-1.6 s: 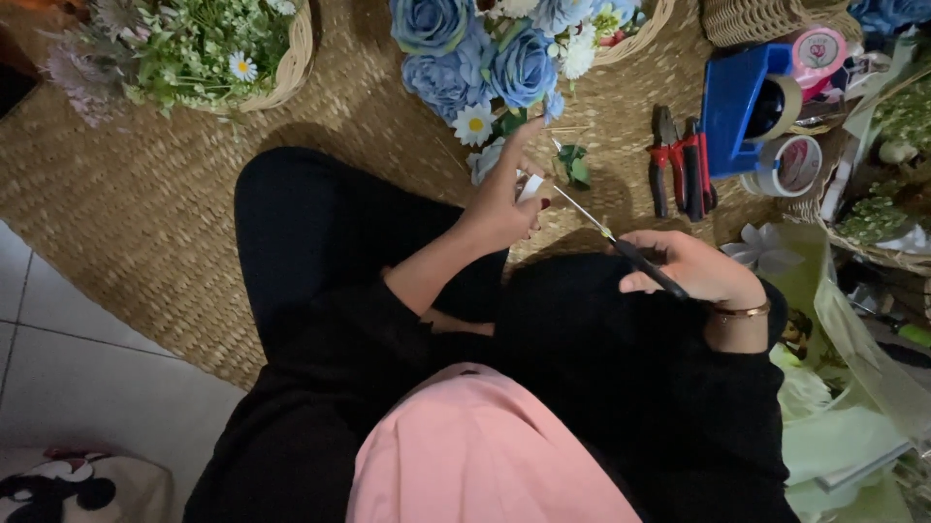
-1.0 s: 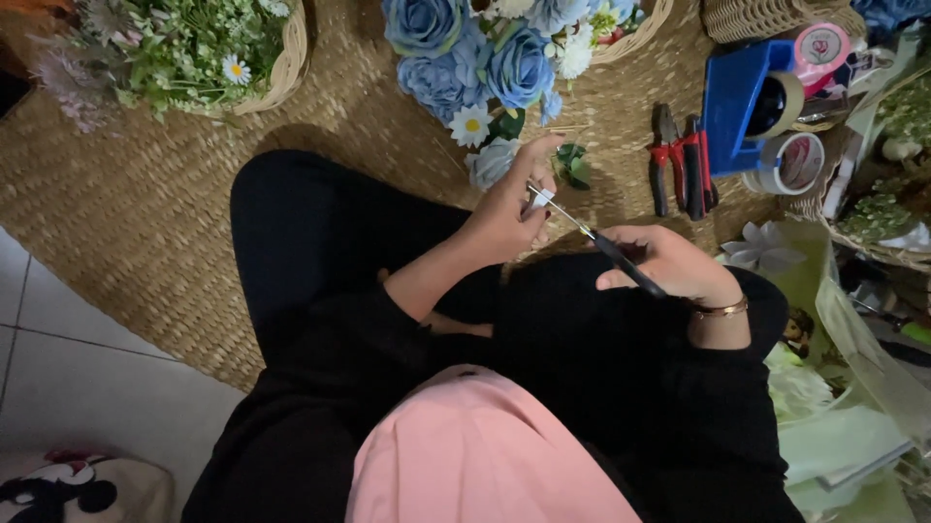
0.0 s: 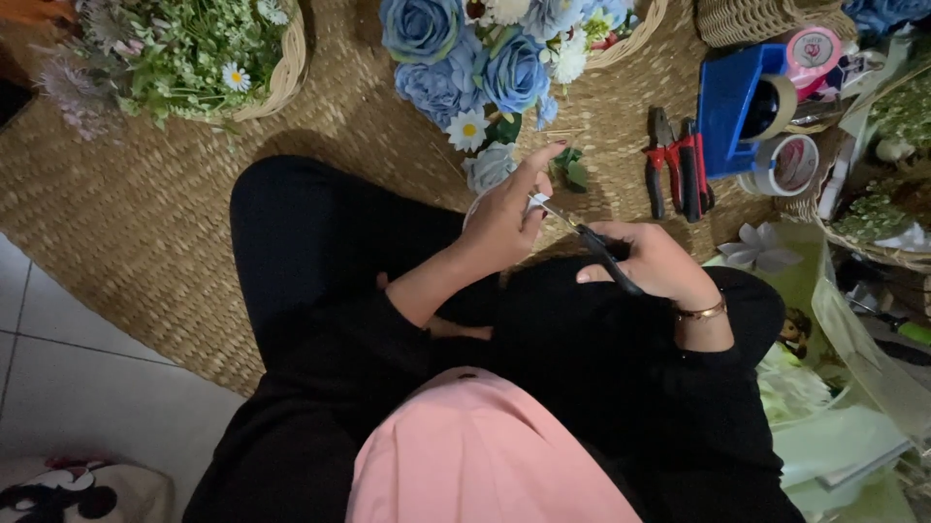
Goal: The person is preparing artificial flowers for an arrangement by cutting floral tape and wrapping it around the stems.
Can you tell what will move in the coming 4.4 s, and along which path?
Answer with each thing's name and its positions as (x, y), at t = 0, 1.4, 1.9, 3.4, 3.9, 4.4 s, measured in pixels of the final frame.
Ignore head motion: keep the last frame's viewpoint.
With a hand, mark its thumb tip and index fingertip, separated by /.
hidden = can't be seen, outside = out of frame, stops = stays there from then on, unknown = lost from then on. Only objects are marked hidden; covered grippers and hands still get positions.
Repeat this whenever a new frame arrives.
black-handled scissors: (585, 232) (587, 233) (643, 172) (629, 173) stops
thin white tape roll: (527, 208) (527, 209) hidden (662, 188) stops
left hand: (538, 206)/(559, 144) (541, 210)/(557, 144) (547, 205)/(553, 145) (531, 216)/(530, 164) (510, 194)/(481, 161) (498, 179)/(469, 153)
right hand: (577, 279)/(578, 234) (573, 279)/(579, 235) (644, 205)/(659, 193) (557, 196)/(561, 190) (569, 181)/(572, 177) (506, 196)/(509, 160)

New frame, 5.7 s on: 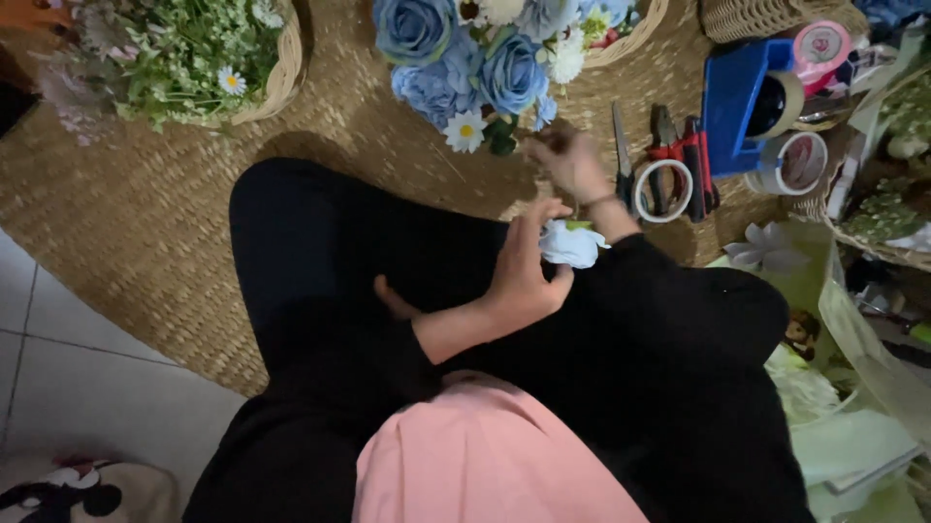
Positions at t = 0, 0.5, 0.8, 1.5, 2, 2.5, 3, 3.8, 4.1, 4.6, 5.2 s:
pale blue rose: (572, 244) (541, 230) (537, 214) (542, 197) (533, 185) stops
broad green leaf sprig: (502, 137) (561, 140) (633, 155) (611, 181) (566, 204) (556, 220) (557, 219) (557, 217) (565, 215) (578, 206) (597, 257)
small white tape piece: hidden hidden hidden hidden (614, 195) (557, 226) (552, 228) (550, 226) (550, 225) (552, 222) (569, 252)
left hand: (563, 261)/(560, 200) (547, 251)/(527, 190) (540, 226)/(512, 175) (558, 233)/(538, 162) (534, 194)/(514, 147) (543, 206)/(543, 161) (542, 210)/(539, 167) (540, 210)/(540, 177) (539, 207)/(542, 179) (544, 205)/(540, 172) (568, 227)/(574, 176)
right hand: (524, 143)/(537, 138) (577, 111)/(586, 123) (655, 150)/(658, 156) (626, 184)/(629, 199) (614, 199)/(637, 154) (562, 229)/(557, 228) (563, 228)/(571, 212) (556, 222)/(570, 219) (549, 225)/(574, 215) (554, 220)/(570, 178) (581, 193)/(580, 179)

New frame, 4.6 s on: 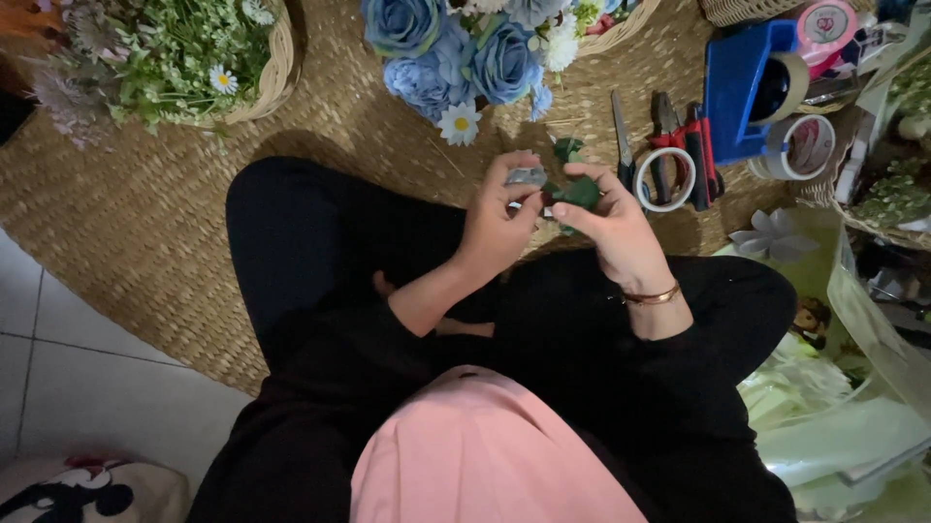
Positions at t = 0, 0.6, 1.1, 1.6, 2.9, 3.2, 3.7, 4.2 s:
broad green leaf sprig: (573, 195) (592, 245) (594, 244) (558, 177) (546, 176) stops
small white tape piece: (548, 212) (567, 242) (569, 240) (536, 191) (528, 191) (533, 193) stops
small white tape piece: hidden (563, 179) (576, 181) (602, 147) (563, 206) stops
left hand: (540, 195)/(535, 162) (565, 217)/(569, 165) (569, 218)/(568, 161) (521, 178)/(481, 115) (545, 207)/(542, 199) (545, 211)/(546, 201) stops
right hand: (551, 211)/(566, 168) (578, 182)/(576, 167) (583, 179)/(587, 176) (582, 198)/(608, 157) (568, 205)/(571, 204) stops

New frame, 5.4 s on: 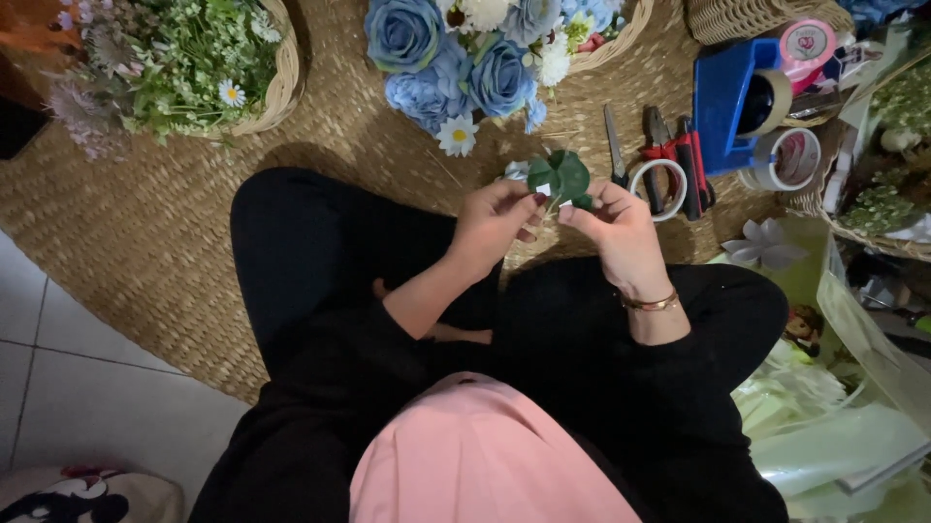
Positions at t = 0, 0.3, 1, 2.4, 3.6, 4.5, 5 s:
broad green leaf sprig: (560, 177) (562, 178) (555, 176) (541, 182) (547, 179) (538, 187) (539, 180)
left hand: (536, 196)/(537, 195) (532, 198)/(536, 199) (533, 202)/(536, 198) (534, 198)/(532, 215) (545, 198)/(542, 185) (541, 201)/(547, 210) (537, 200)/(544, 213)
right hand: (554, 210)/(565, 199) (569, 203)/(570, 195) (547, 207)/(548, 205) (549, 202)/(548, 209) (546, 198)/(542, 196) (553, 203)/(549, 208) (555, 202)/(552, 207)

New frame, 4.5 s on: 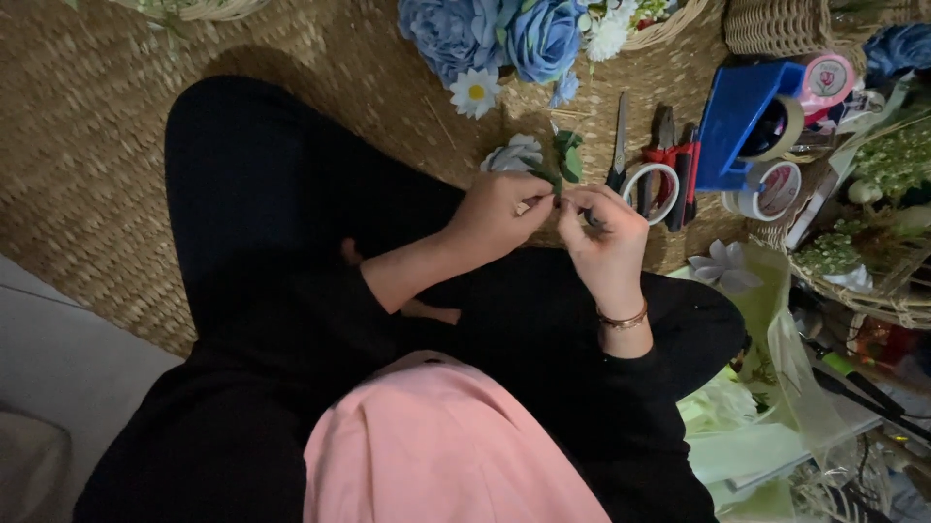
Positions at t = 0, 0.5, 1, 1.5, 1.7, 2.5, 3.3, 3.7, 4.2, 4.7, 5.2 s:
broad green leaf sprig: (553, 177) (557, 170) (569, 167) (563, 150) (569, 156) (547, 208) (545, 202) (541, 199) (542, 197) (544, 191) (620, 145)
small white tape piece: hidden hidden hidden (573, 168) (583, 177) (560, 205) (554, 191) hidden hidden hidden hidden
left hand: (552, 193)/(554, 203) (550, 192)/(552, 207) (554, 189)/(557, 187) (543, 167)/(541, 165) (541, 170)/(545, 159) (560, 195)/(546, 181) (548, 190)/(544, 174) (541, 193)/(548, 167) (546, 191)/(554, 165) (535, 184)/(546, 168) (529, 180)/(518, 126)
right hand: (567, 199)/(561, 204) (569, 199)/(564, 204) (619, 179)/(613, 191) (617, 177)/(615, 172) (601, 172)/(590, 160) (568, 207)/(588, 177) (557, 192)/(559, 189) (554, 195)/(555, 200) (563, 194)/(560, 205) (603, 180)/(590, 174) (624, 171)/(628, 181)

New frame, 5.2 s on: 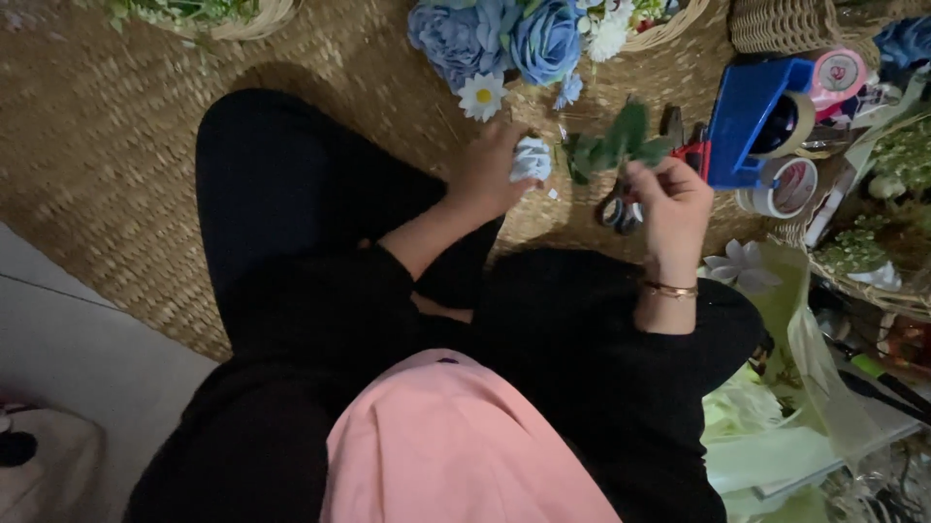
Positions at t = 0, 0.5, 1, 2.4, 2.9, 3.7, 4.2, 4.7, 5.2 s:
pale blue rose: (529, 160) (580, 186) (608, 234) (595, 215) (596, 217) (591, 215) (589, 212) (592, 199) (591, 201)
broad green leaf sprig: (626, 142) (710, 147) (705, 184) (631, 158) (630, 164) (630, 166) (628, 162) (626, 143) (624, 150)
left hand: (537, 180)/(526, 128) (567, 216)/(580, 154) (581, 238)/(620, 220) (592, 239)/(603, 184) (592, 240)/(603, 181) (579, 248)/(565, 121) (583, 244)/(593, 172) (586, 229)/(590, 161) (588, 222)/(591, 161)
right hand: (631, 167)/(634, 177) (685, 176)/(698, 167) (674, 199)/(679, 186) (613, 206)/(619, 196) (614, 206)/(620, 190) (613, 208)/(614, 194) (613, 207)/(610, 192) (634, 198)/(621, 184) (643, 198)/(626, 202)

